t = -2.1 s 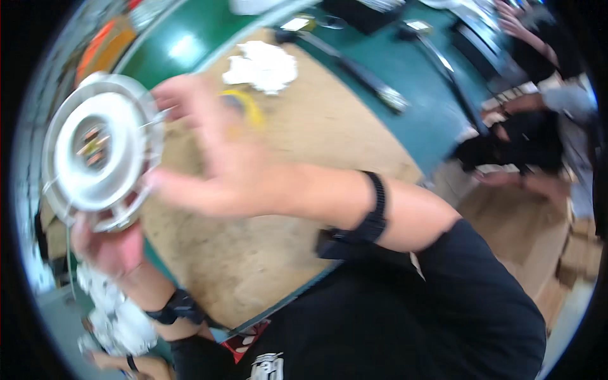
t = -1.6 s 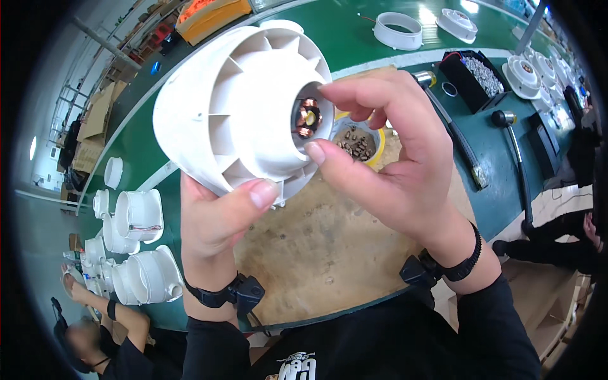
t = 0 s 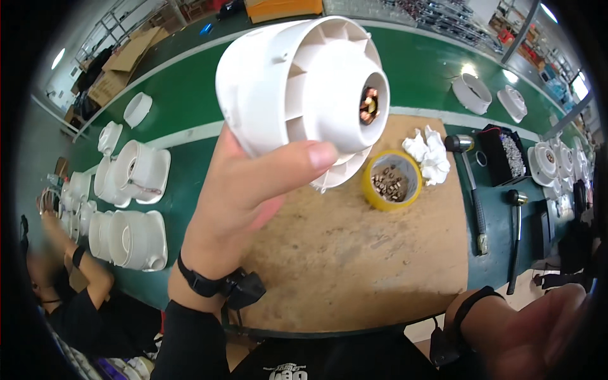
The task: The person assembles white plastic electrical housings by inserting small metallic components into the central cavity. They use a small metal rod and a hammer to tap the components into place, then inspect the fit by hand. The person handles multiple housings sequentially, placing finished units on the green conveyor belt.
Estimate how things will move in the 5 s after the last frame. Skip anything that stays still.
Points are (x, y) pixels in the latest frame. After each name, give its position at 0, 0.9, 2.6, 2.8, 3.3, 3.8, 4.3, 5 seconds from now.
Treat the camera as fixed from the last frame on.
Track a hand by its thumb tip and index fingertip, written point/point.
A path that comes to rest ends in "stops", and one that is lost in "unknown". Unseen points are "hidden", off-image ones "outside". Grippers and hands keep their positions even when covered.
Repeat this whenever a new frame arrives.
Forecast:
white plastic fan housing with copper coil: (302, 100) (342, 105) (362, 111) (362, 112) (371, 79) (337, 91) (345, 89) (376, 80)
left hand: (328, 158)/(320, 73) (314, 197)/(303, 79) (326, 197)/(306, 92) (327, 194)/(308, 91) (244, 144)/(280, 69) (227, 184)/(283, 74) (225, 184)/(283, 77) (277, 178)/(304, 79)

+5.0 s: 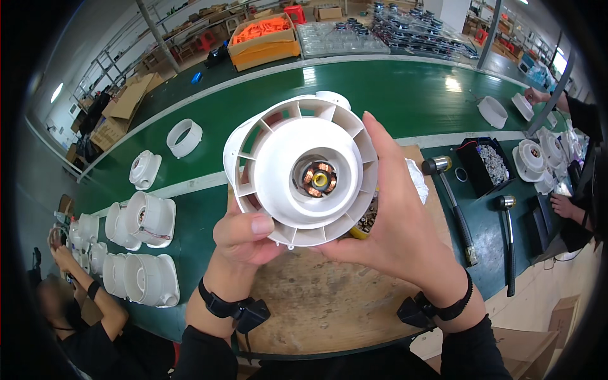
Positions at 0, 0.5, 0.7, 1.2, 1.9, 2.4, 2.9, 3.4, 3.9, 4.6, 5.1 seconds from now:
white plastic fan housing with copper coil: (301, 171) (350, 116) (310, 105) (299, 110) stops
white plastic fan housing with copper coil: (144, 169) (144, 169) (144, 169) (144, 169) (144, 169) (140, 156) (149, 147) (197, 108) (316, 150) (314, 159) (319, 161)
left hand: (263, 228)/(280, 142) (297, 119)/(306, 128) (286, 105)/(293, 113) (279, 117)/(280, 119) (176, 162)/(170, 166) (184, 158)/(171, 169) (193, 152)/(177, 154) (241, 145)/(216, 141) (312, 198)/(305, 188) (308, 205)/(308, 202) (312, 205)/(309, 200)
right hand: (323, 238)/(365, 118) (367, 172)/(413, 97) (431, 116)/(455, 90) (429, 122)/(425, 123) (417, 128)/(423, 145) (410, 138)/(419, 152) (406, 144)/(415, 154) (380, 159)/(387, 156) (353, 180)/(362, 146) (356, 183)/(363, 163) (356, 183)/(366, 165)

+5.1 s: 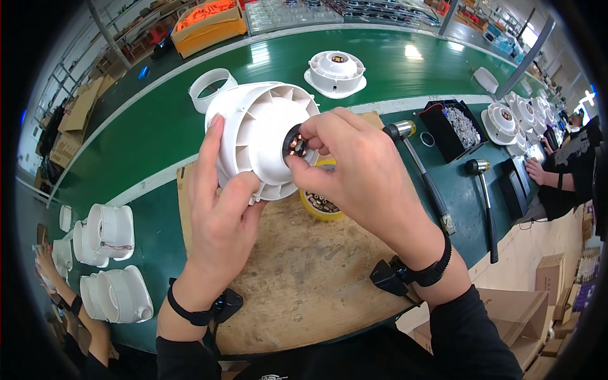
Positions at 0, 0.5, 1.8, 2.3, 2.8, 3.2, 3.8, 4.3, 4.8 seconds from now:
white plastic fan housing with copper coil: (263, 140) (266, 142) (270, 142) (259, 143) (263, 144) (265, 147) (268, 151) (260, 150) (264, 154)
right hand: (304, 159)/(313, 138) (308, 159)/(313, 137) (317, 130)/(332, 128) (306, 160)/(308, 128) (305, 160)/(311, 139) (305, 160)/(313, 140) (307, 160)/(315, 140) (303, 161)/(310, 136) (299, 162)/(310, 140)

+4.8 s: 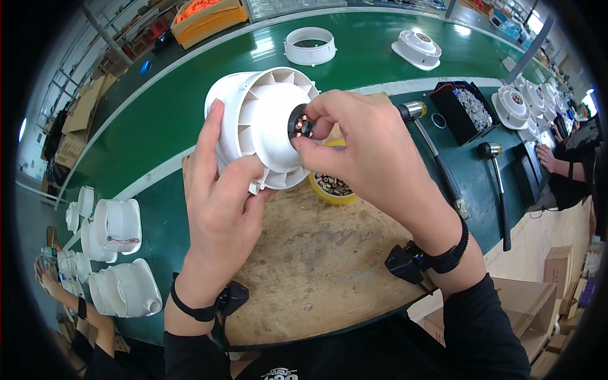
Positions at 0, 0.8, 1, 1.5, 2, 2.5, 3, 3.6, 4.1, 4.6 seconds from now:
white plastic fan housing with copper coil: (264, 127) (264, 132) (265, 132) (265, 133) (265, 134) (265, 134) (266, 137) stops
right hand: (306, 142)/(317, 119) (307, 145)/(322, 128) (307, 144)/(318, 122) (308, 144)/(321, 123) (306, 145)/(319, 125) (310, 141)/(319, 122) (306, 146)/(328, 132) (305, 146)/(326, 132) (306, 147)/(318, 127) (306, 146)/(325, 131)

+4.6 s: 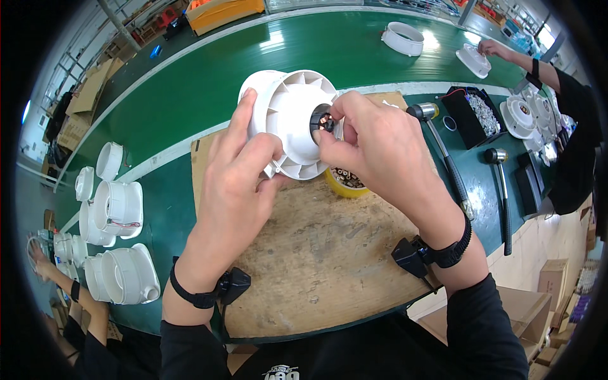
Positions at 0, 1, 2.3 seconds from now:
white plastic fan housing with copper coil: (289, 123) (267, 105) (281, 61)
left hand: (277, 174)/(274, 157) (265, 151)/(237, 128) (226, 109)/(219, 109)
right hand: (326, 135)/(346, 123) (372, 90)/(374, 69) (381, 77)/(378, 80)

